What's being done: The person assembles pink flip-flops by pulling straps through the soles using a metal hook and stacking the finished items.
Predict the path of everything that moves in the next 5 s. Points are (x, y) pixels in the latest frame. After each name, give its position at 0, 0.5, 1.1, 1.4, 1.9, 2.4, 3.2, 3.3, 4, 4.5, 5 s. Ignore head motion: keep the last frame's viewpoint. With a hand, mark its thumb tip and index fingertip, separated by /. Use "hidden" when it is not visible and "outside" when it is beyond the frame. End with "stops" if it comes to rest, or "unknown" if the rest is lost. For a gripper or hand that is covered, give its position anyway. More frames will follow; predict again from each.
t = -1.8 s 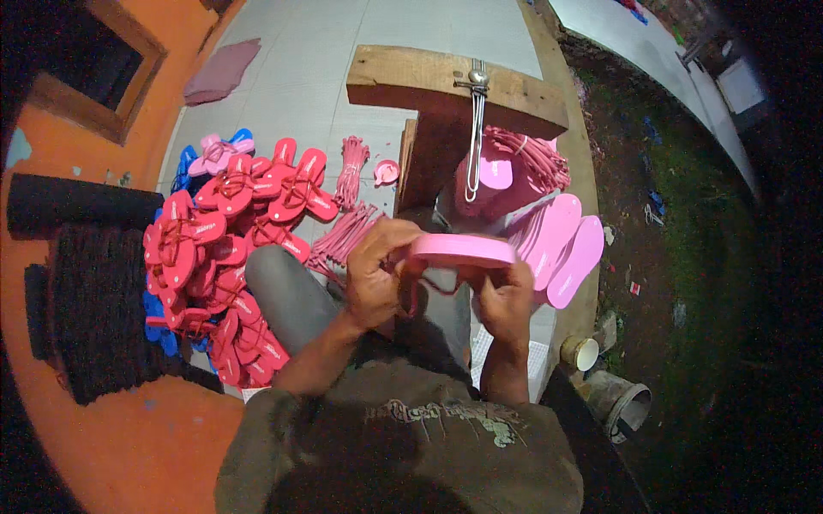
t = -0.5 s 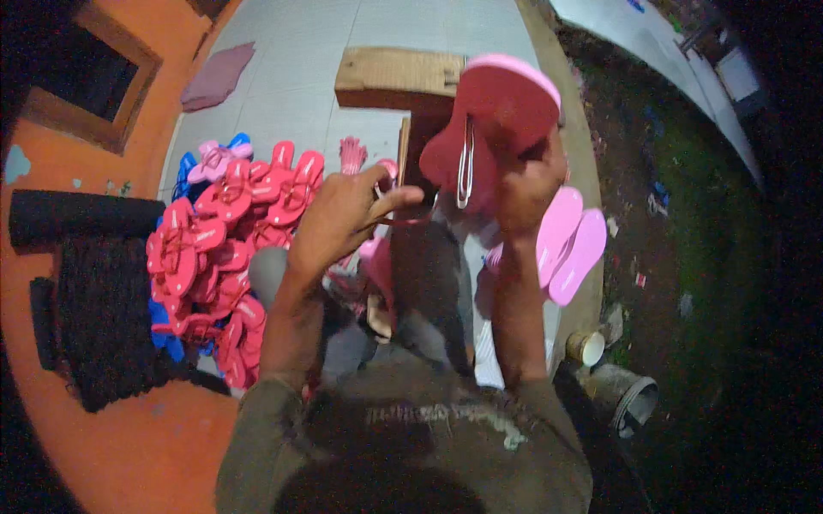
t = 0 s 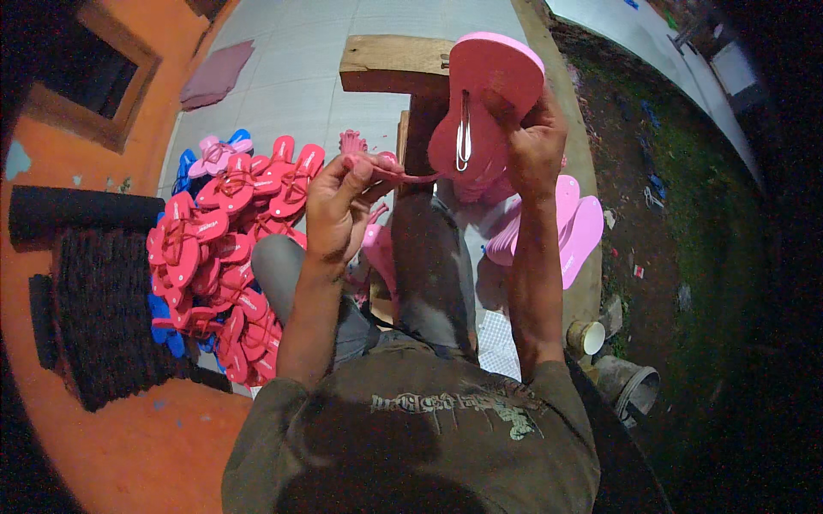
pink flip-flop: (484, 113) (484, 111) (487, 135) (454, 148) (477, 339) (468, 232) (326, 215) (274, 224) (309, 247) (403, 259) (395, 270)
pink flip-flop: (381, 254) (381, 254) (381, 254) (381, 254) (381, 254) (381, 254) (381, 254) (382, 265) (411, 267) (433, 299) (397, 262)
left hand: (366, 164)/(377, 162) (459, 173)/(453, 175) (452, 100)/(461, 97) (441, 154)/(435, 139) (437, 211)/(447, 189) (426, 247)/(413, 202) (261, 268)/(267, 258) (236, 283)/(234, 270) (223, 245)/(231, 235) (361, 211)/(363, 212) (346, 256)/(354, 247)
right hand: (486, 99)/(501, 75) (488, 96)/(499, 72) (485, 145)/(487, 117) (481, 159)/(485, 136) (483, 242)/(493, 212) (466, 252)/(471, 228) (433, 226)/(434, 218) (383, 277)/(385, 265) (436, 226)/(440, 216) (457, 289)/(464, 279) (477, 227)/(484, 216)

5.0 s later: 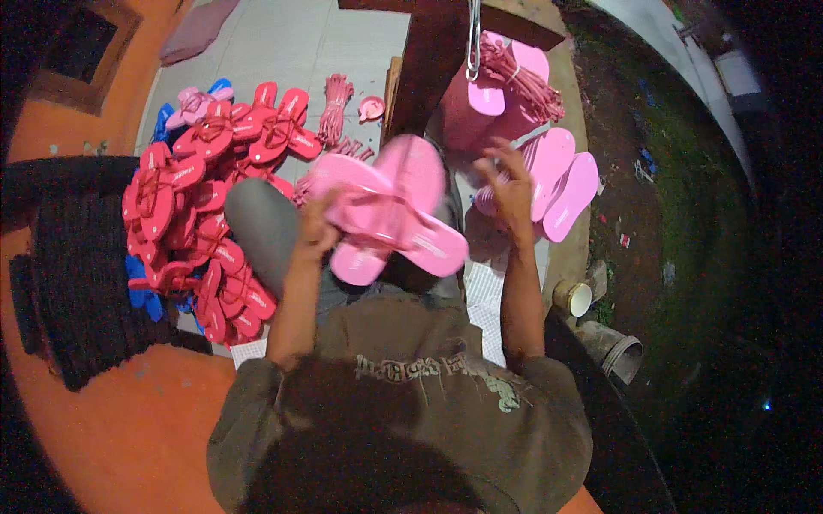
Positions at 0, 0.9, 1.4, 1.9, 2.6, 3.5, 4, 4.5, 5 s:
pink flip-flop: (386, 216) (200, 91) stops
pink flip-flop: (388, 208) (181, 99) stops
pink flip-flop sole: (549, 172) (442, 190) (465, 144) (474, 119) (416, 17) stops
pink flip-flop sole: (571, 197) (571, 197) (571, 197) (571, 197) (571, 197) (459, 203) (480, 144) (481, 46) (479, 41)
left hand: (335, 198)/(344, 189) (434, 163)/(427, 153) (441, 147)/(462, 118) (457, 128)/(463, 84) (411, 21)/outside (463, 172)/(447, 158) (453, 124)/(472, 97) (470, 26)/outside (333, 142)/(330, 147)
right hand: (479, 169)/(486, 159) (426, 242)/(474, 194) (494, 151)/(496, 124) (506, 135)/(521, 97) (542, 53)/(604, 54) (465, 214)/(505, 174) (512, 125)/(507, 105) (500, 46)/(562, 26) (394, 182)/(412, 152)

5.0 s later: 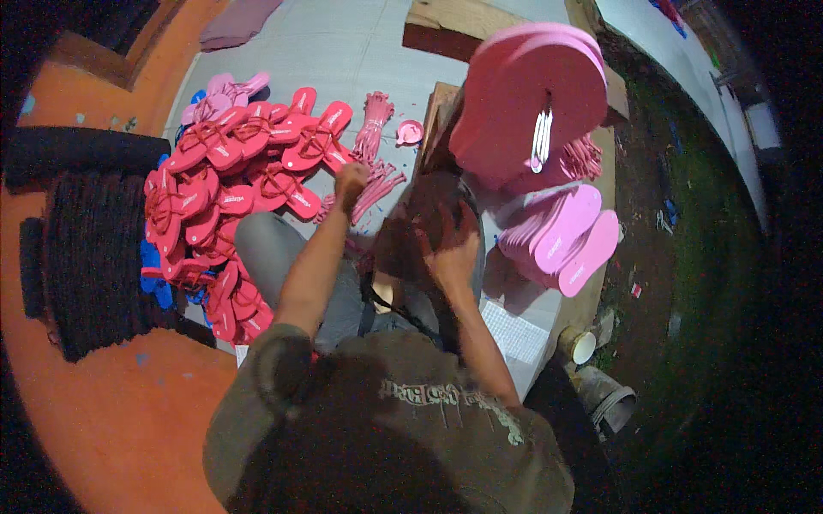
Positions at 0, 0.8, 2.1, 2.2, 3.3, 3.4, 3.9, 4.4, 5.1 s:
pink flip-flop strap: hidden (380, 206) (399, 277) (397, 281) (518, 304) (473, 288) (452, 255) (452, 262) (454, 252)
pink flip-flop strap: hidden (374, 211) (391, 281) (389, 285) (320, 275) (379, 260) hidden hidden hidden
left hand: (367, 168)/(363, 172) (379, 216)/(382, 206) (412, 229)/(424, 228) (416, 238)/(431, 235) (340, 223)/(343, 222) (382, 211)/(385, 215) (445, 269)/(440, 264) (448, 252)/(451, 263) (446, 245)/(454, 247)
right hand: (426, 230)/(449, 204) (378, 206)/(391, 190) (421, 242)/(427, 242) (422, 244)/(429, 243) (532, 296)/(518, 293) (487, 259)/(471, 251) (472, 222)/(468, 211) (472, 248)/(457, 252) (472, 242)/(458, 248)

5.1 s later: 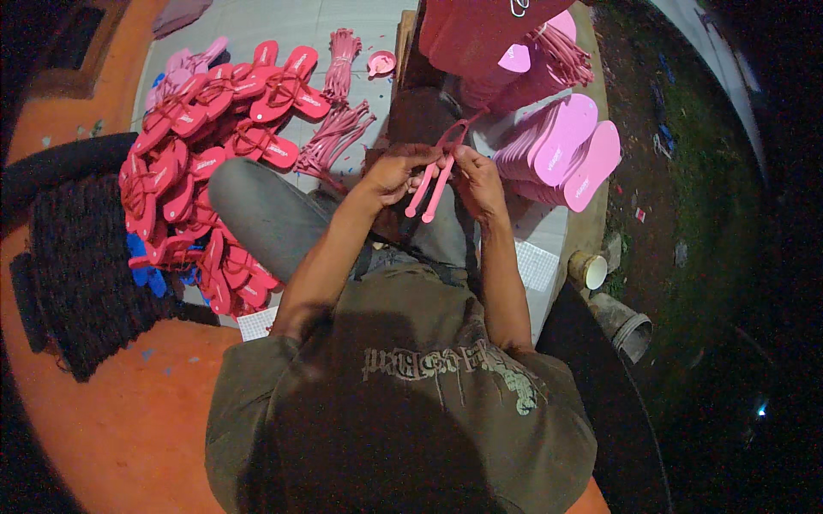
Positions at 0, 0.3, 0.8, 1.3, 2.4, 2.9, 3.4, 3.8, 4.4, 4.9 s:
pink flip-flop sole: (494, 23) (494, 23) (494, 23) (494, 23) (504, 25) (466, 269) (469, 129) (396, 135) (480, 117) (489, 92)
pink flip-flop strap: (444, 162) (442, 168) (520, 78) (504, 56) (541, 67) (449, 368) (461, 218) (398, 265) hidden hidden
left hand: (434, 156)/(444, 158) (445, 176)/(432, 182) (432, 175)/(422, 149) (412, 166)/(402, 162) outside (455, 101)/(441, 64) (372, 172)/(375, 142) (373, 116)/(366, 90) (472, 116)/(475, 69) (476, 92)/(488, 41)
right hand: (462, 147)/(448, 157) (455, 155)/(446, 148) (531, 59)/(507, 51) (519, 36)/(507, 39) outside outside (533, 152)/(543, 133) (457, 152)/(463, 116) (503, 101)/(519, 72) (510, 84)/(526, 50)

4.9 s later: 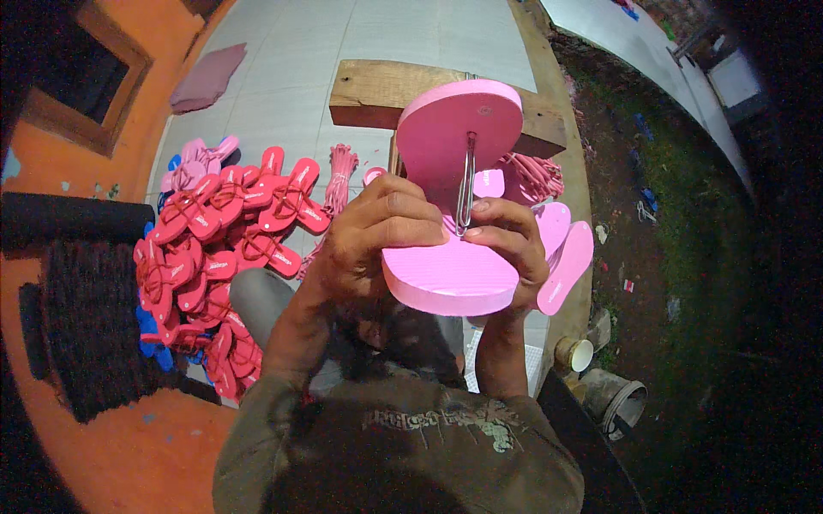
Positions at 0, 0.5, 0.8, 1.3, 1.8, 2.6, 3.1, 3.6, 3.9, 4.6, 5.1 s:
pink flip-flop sole: (447, 261) (453, 136) (444, 141) (444, 141) (444, 141) (449, 149) (448, 143) (448, 154) (441, 170) (440, 247) (429, 330)
pink flip-flop strap: hidden (382, 266) (397, 234) (417, 245) (420, 246) (457, 241) (453, 230) (459, 237) (454, 261) hidden hidden
left hand: (432, 274)/(442, 234) (431, 144)/(376, 116) (397, 225)/(397, 218) (353, 271)/(351, 268) (305, 159)/(329, 180) (493, 133)/(450, 111) (491, 137)/(462, 105) (474, 118)/(454, 108) (428, 123)/(436, 120) (411, 282)/(432, 243) (420, 347)/(424, 318)
right hand: (462, 257)/(475, 229) (475, 177)/(474, 188) (392, 251)/(392, 242) (457, 300)/(452, 281) (510, 281)/(503, 259) (484, 227)/(465, 224) (472, 228)/(451, 216) (478, 207)/(455, 213) (493, 202)/(478, 193) (476, 255)/(474, 226) (433, 329)/(444, 305)

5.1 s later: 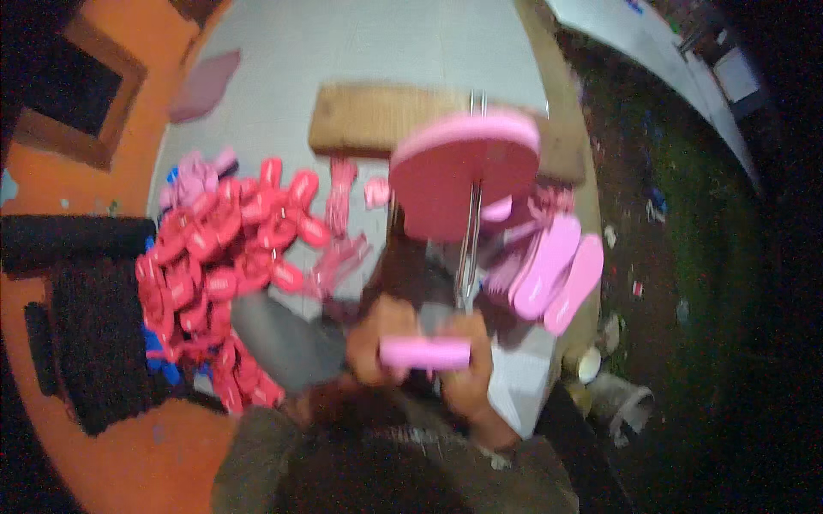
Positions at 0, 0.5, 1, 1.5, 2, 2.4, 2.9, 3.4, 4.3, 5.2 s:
pink flip-flop sole: (424, 355) (471, 321) (484, 329) (472, 234) (467, 329) (501, 190) (473, 180) (469, 178) (462, 192) (448, 258)
pink flip-flop strap: hidden hidden hidden (430, 331) (418, 308) (409, 291) (397, 271) (446, 268) (448, 263) (431, 283)
left hand: (409, 384)/(414, 352) (422, 334)/(430, 302) (439, 301)/(427, 278) (433, 269)/(417, 232) (421, 316)/(427, 295) (439, 199)/(430, 181) (344, 226)/(374, 210) (438, 269)/(434, 261) (441, 162)/(443, 143) (355, 290)/(365, 266)
right hand: (425, 362)/(435, 337) (469, 350)/(466, 318) (482, 312)/(485, 286) (469, 278)/(498, 228) (467, 344)/(487, 330) (492, 213)/(526, 177) (486, 186)/(502, 149) (475, 184)/(486, 147) (480, 207)/(488, 169) (532, 273)/(520, 244)

